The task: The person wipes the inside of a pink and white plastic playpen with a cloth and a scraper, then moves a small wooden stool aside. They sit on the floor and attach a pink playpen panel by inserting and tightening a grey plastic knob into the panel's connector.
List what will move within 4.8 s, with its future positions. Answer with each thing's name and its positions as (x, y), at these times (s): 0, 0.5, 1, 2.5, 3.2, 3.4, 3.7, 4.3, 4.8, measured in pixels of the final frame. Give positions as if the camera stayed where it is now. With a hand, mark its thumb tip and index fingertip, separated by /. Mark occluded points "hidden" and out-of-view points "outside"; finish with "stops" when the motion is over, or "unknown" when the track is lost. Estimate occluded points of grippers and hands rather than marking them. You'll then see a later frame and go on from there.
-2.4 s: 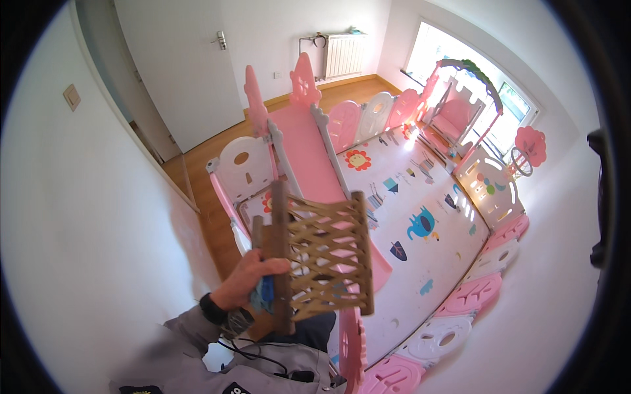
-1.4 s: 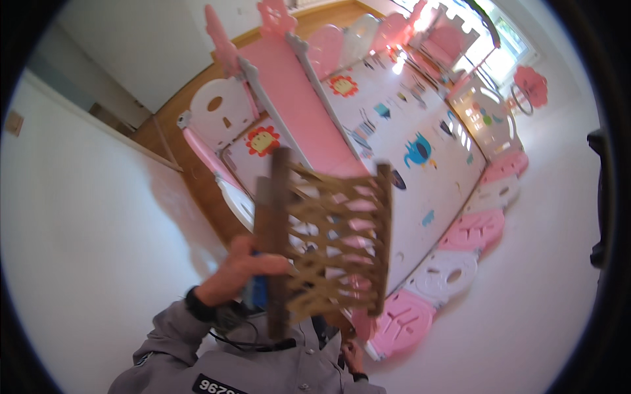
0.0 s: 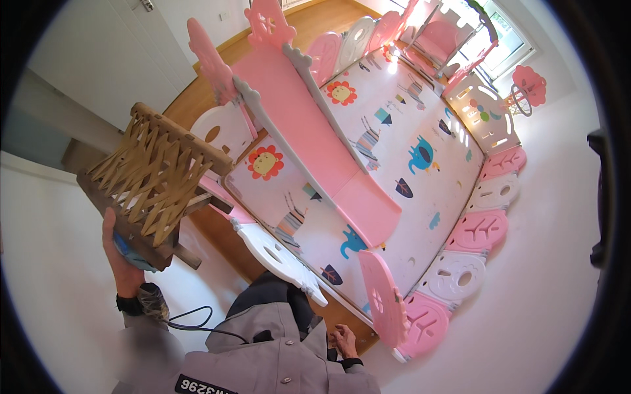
small wooden folding stool with woven seat: (153, 179) (144, 157) (124, 133) (112, 100) (117, 85) (115, 87) (127, 90) (133, 76) (143, 68)
blue cleaning cloth: (132, 253) (124, 215) (108, 183) (97, 134) (100, 117) (95, 121) (109, 115) (116, 99) (123, 88)
left hand: (107, 211)/(127, 196) (104, 178)/(121, 169) (90, 148)/(106, 145) (89, 106)/(99, 107) (94, 94)/(105, 94) (92, 97)/(99, 100) (109, 94)/(114, 98) (119, 80)/(122, 84) (130, 70)/(131, 75)
right hand: (334, 332)/(335, 326) (328, 334)/(331, 330) (297, 309)/(300, 304) (261, 265)/(266, 264) (239, 230)/(246, 229) (247, 237)/(253, 235) (243, 245)/(250, 246) (205, 212)/(213, 214) (196, 214)/(203, 216)

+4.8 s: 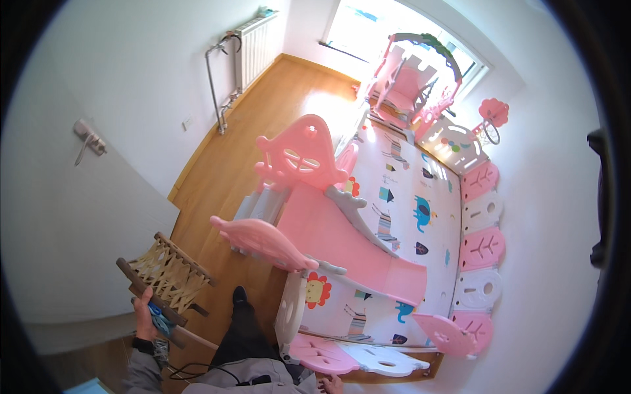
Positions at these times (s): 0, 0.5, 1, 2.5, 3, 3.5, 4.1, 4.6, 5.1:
small wooden folding stool with woven seat: (166, 278) (170, 242) (154, 235) (195, 131) (230, 121) (233, 98) (246, 89) (259, 79) (278, 76)
blue cleaning cloth: (161, 319) (157, 282) (131, 277) (160, 149) (199, 127) (202, 96) (219, 80) (234, 68) (257, 65)
flat brown scraper: hidden hidden hidden hidden hidden hidden (230, 65) (248, 55) hidden
left hand: (148, 288)/(152, 292) (152, 249)/(153, 255) (126, 244)/(130, 249) (173, 122)/(173, 130) (215, 106)/(212, 113) (219, 78)/(218, 85) (236, 71)/(234, 77) (250, 61)/(248, 67) (271, 60)/(268, 66)
right hand: (319, 378)/(320, 375) (289, 373)/(289, 368) (268, 361)/(272, 357) (236, 304)/(240, 304) (187, 296)/(191, 299) (192, 263)/(197, 265) (205, 224)/(211, 228) (223, 177)/(224, 180) (248, 168)/(247, 172)

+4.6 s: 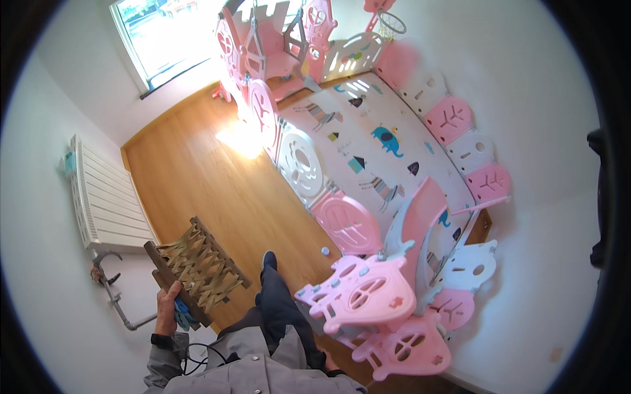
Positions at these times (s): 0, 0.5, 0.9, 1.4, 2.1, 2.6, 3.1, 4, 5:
small wooden folding stool with woven seat: (198, 269) (192, 219) (193, 203) (198, 206) (204, 201) (196, 209) (189, 223) stops
blue cleaning cloth: (183, 314) (174, 263) (176, 243) (186, 238) (192, 227) (183, 235) (176, 251) (182, 234) hidden
flat brown scraper: (160, 279) hidden hidden hidden hidden hidden hidden (180, 225) hidden
left hand: (176, 283)/(180, 285) (170, 233)/(175, 238) (178, 219)/(179, 224) (190, 219)/(188, 227) (196, 213)/(195, 219) (186, 222)/(186, 227) (176, 238)/(175, 241) (187, 231)/(187, 235) (191, 184)/(192, 186)
right hand: (312, 351)/(310, 348) (310, 325)/(309, 323) (311, 308)/(311, 306) (283, 291)/(287, 289) (274, 293)/(277, 294) (272, 284)/(273, 285) (278, 288)/(280, 290) (260, 256)/(264, 255) (253, 230)/(256, 234)

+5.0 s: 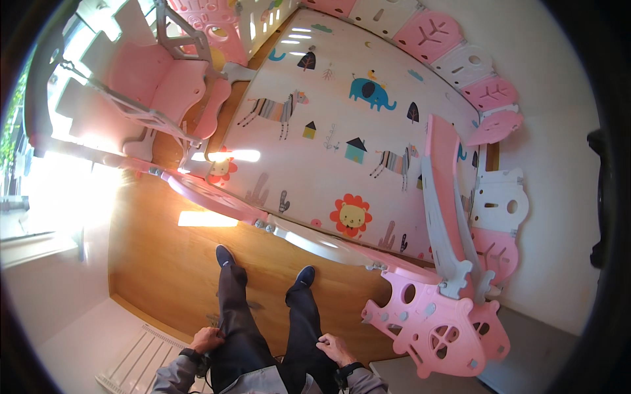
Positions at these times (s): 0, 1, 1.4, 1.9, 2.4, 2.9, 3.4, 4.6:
blue cleaning cloth: hidden (167, 300) (178, 259) (170, 232) (173, 231) (176, 235) (177, 251) (228, 324)
flat brown scraper: hidden (162, 291) hidden hidden hidden hidden (168, 253) (220, 326)
left hand: (222, 342)/(222, 337) (175, 302)/(172, 301) (185, 273)/(184, 270) (174, 244)/(175, 242) (176, 243)/(176, 242) (181, 248)/(182, 245) (179, 260)/(179, 256) (216, 327)/(222, 326)
right hand: (316, 344)/(319, 341) (289, 324)/(289, 318) (293, 308)/(290, 302) (301, 296)/(298, 289) (298, 295)/(295, 289) (289, 297)/(287, 291) (282, 291)/(284, 285) (230, 329)/(231, 319)

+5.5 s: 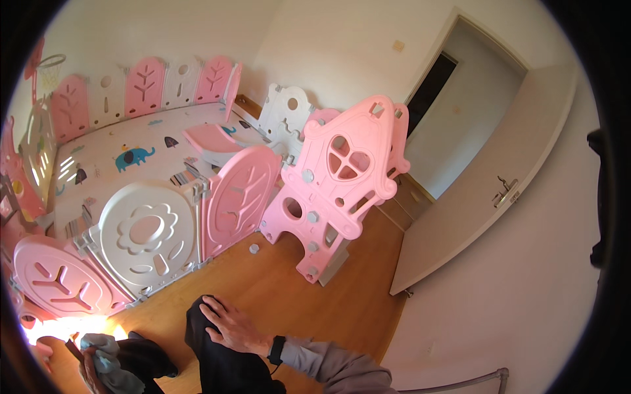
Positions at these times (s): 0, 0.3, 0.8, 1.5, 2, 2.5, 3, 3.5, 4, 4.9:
blue cleaning cloth: (110, 362) (113, 360) (127, 357) (112, 353) (113, 357) (110, 360) (96, 365) (99, 367) (101, 369) (101, 372)
flat brown scraper: (76, 352) (86, 367) (93, 353) (80, 346) (79, 349) (74, 352) (62, 355) (64, 357) (66, 361) (68, 367)
left hand: (88, 360)/(89, 350) (100, 375)/(103, 361) (105, 355)/(105, 343) (92, 349)/(98, 343) (92, 351)/(98, 345) (87, 354)/(93, 349) (77, 360)/(77, 350) (78, 362)/(80, 353) (78, 363)/(81, 356) (78, 366)/(81, 359)
right hand: (210, 328)/(205, 305) (232, 326)/(224, 304) (255, 328)/(251, 306) (269, 335)/(278, 314) (267, 331)/(272, 328) (262, 360)/(265, 356) (233, 363)/(236, 357) stops

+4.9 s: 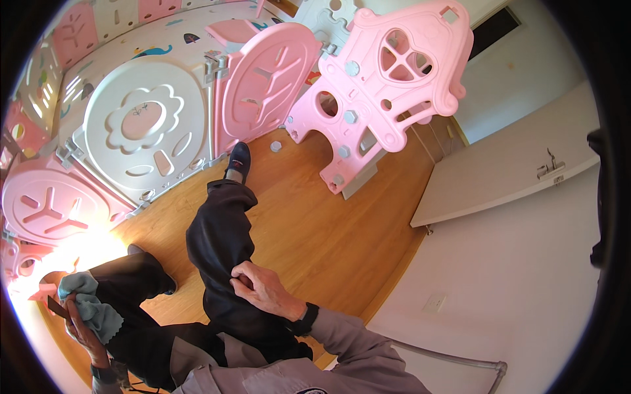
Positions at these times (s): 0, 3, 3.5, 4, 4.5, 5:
flat brown scraper: (58, 308) (58, 313) (59, 313) (62, 314) (68, 317) (66, 309)
left hand: (68, 304)/(72, 293) (69, 311)/(70, 301) (69, 312)/(71, 302) (71, 311)/(74, 302) (75, 314)/(78, 306) (74, 308)/(78, 299)

